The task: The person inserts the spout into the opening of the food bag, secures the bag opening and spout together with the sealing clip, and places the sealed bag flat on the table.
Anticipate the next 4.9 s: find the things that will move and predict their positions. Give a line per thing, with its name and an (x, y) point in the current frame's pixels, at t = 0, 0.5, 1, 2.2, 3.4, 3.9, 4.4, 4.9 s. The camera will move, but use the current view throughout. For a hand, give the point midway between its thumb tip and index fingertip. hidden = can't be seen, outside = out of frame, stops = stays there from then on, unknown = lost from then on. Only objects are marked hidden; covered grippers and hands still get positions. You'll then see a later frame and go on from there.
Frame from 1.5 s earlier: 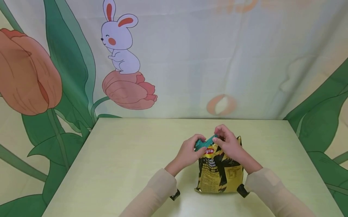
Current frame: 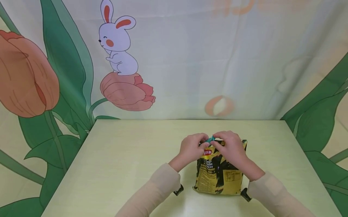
yellow and black chip bag: (220, 169) (220, 169) (221, 169) (218, 169) (216, 169) (214, 170) stops
left hand: (202, 139) (202, 139) (202, 139) (196, 144) stops

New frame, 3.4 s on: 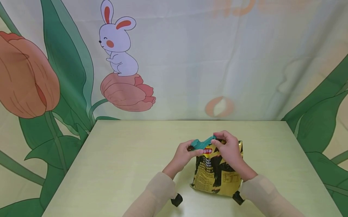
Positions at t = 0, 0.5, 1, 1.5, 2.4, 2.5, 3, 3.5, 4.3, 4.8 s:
teal sealing clip with spout: (203, 143) (204, 143) (204, 143) (203, 143) (203, 143) (203, 143) (202, 144) (201, 143) (199, 142) (196, 141)
left hand: (197, 143) (197, 142) (197, 143) (196, 143) (197, 142) (197, 142) (196, 142) (195, 142) (190, 141) (187, 139)

